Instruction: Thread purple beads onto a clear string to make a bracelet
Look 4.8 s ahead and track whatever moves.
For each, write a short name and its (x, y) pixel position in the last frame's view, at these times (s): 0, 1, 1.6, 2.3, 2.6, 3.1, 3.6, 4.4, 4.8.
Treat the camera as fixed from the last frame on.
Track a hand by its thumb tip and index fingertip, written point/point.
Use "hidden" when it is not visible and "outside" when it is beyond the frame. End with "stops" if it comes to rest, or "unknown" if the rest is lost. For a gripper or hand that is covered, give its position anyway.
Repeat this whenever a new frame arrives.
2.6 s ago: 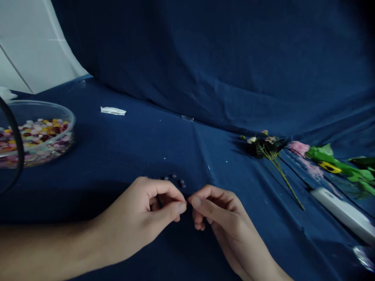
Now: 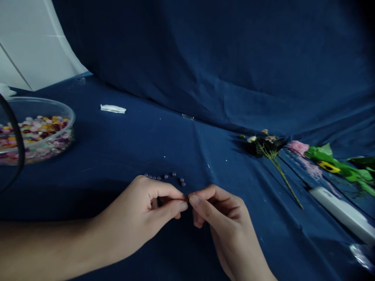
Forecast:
clear string: (188, 197) (182, 207) (184, 206) (185, 208) (188, 207) (188, 208) (187, 208) (188, 206) (187, 205)
left hand: (186, 202)/(189, 218) (185, 210)/(171, 233) (182, 208)/(175, 229) (183, 207)/(175, 230) (184, 204)/(178, 224) (187, 200)/(181, 221) (187, 204)/(175, 226) (186, 203)/(177, 224) (184, 201)/(177, 221)
right hand: (189, 194)/(191, 206) (193, 210)/(178, 205) (185, 205)/(180, 212) (186, 203)/(182, 212) (192, 198)/(188, 202) (200, 209)/(198, 212) (190, 208)/(186, 213) (194, 202)/(190, 209) (202, 209)/(199, 210)

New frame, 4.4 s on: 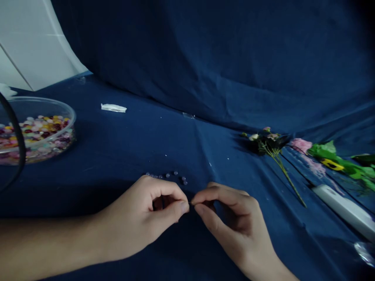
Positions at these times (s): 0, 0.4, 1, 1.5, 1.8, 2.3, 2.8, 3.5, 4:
clear string: (191, 205) (190, 204) (190, 203) (192, 206) (196, 203) (200, 188) (203, 197) (187, 171) (137, 166)
left hand: (189, 201)/(180, 223) (186, 199)/(179, 220) (188, 199)/(178, 220) (189, 202)/(181, 225) (190, 201)/(181, 222) (187, 196)/(179, 217) (190, 216)/(185, 236) (136, 178)/(146, 165) (128, 157)/(117, 166)
right hand: (197, 200)/(193, 208) (205, 208)/(202, 209) (194, 204)/(189, 205) (195, 201)/(193, 215) (202, 197)/(202, 209) (213, 178)/(212, 185) (218, 178)/(216, 184) (251, 161)/(247, 162) (247, 158)/(249, 164)

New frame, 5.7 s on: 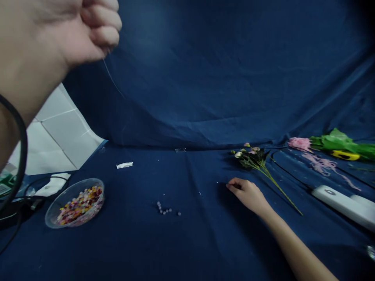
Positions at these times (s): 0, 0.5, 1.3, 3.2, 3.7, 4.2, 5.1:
clear string: hidden hidden (153, 165) (147, 172) hidden hidden hidden
right hand: (226, 184)/(230, 187) (225, 184)/(229, 187) (181, 169)/(182, 164) unknown

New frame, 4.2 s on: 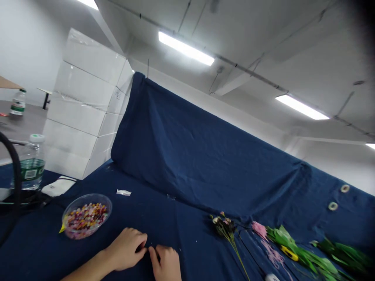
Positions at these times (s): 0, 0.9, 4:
left hand: (146, 249)/(141, 248) (136, 275)/(139, 255) unknown
right hand: (151, 247)/(155, 259) (148, 279)/(155, 265) unknown

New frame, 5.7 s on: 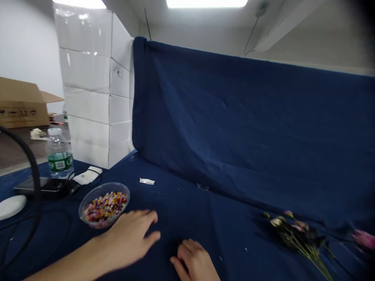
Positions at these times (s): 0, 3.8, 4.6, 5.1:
left hand: (159, 220)/(157, 212) outside unknown

